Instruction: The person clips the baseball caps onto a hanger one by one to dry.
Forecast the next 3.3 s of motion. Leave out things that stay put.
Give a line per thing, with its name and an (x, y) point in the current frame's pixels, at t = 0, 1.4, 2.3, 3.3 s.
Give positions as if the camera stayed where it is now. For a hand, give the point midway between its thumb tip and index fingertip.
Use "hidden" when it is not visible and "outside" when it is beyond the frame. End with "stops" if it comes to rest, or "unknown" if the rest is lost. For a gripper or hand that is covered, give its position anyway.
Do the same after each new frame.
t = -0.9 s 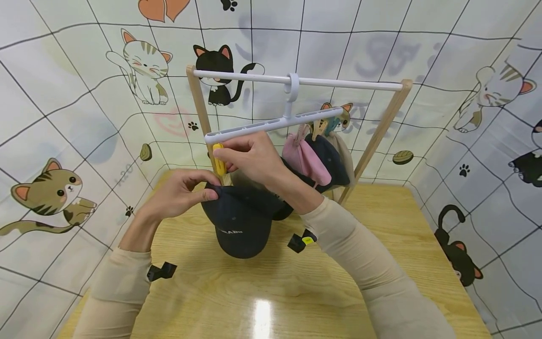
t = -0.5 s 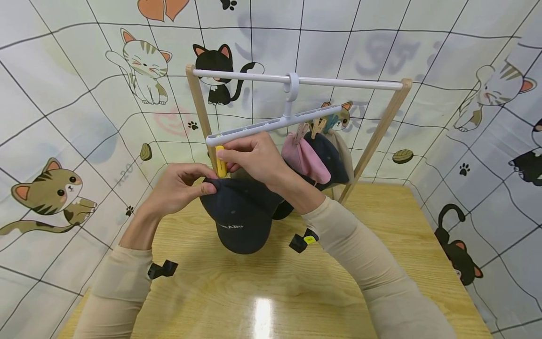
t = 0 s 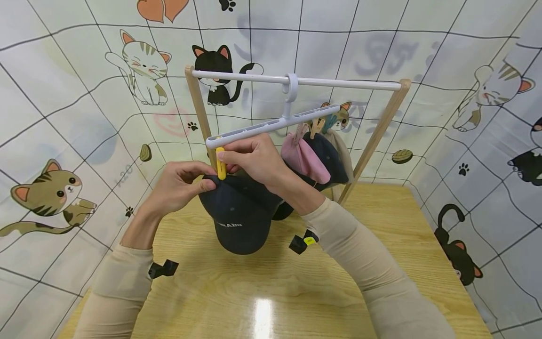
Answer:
navy baseball cap with white lettering: (239, 214) (236, 211) (237, 204) (237, 193)
yellow clothes clip: (221, 164) (219, 165) (214, 162) (213, 156)
left hand: (221, 180) (217, 173) (215, 168) (213, 160)
right hand: (222, 154) (220, 157) (220, 156) (269, 178)

